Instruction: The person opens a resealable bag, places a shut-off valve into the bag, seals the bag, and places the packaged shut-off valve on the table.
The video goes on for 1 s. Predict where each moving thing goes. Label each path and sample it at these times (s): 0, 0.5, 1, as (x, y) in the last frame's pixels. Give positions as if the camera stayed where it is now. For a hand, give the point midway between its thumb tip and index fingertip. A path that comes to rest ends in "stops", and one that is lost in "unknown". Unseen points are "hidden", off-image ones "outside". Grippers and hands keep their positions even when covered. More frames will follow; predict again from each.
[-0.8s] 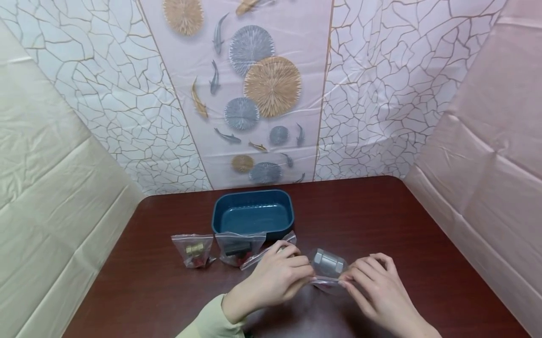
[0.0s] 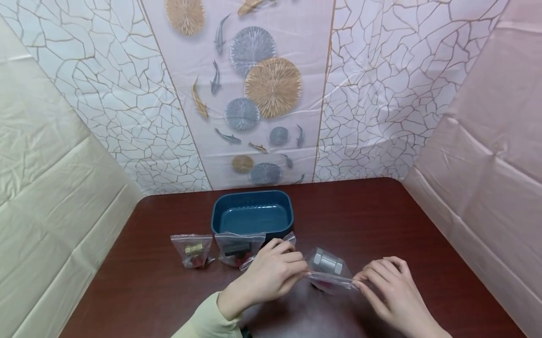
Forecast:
right hand: (360, 282) (371, 286) (376, 288)

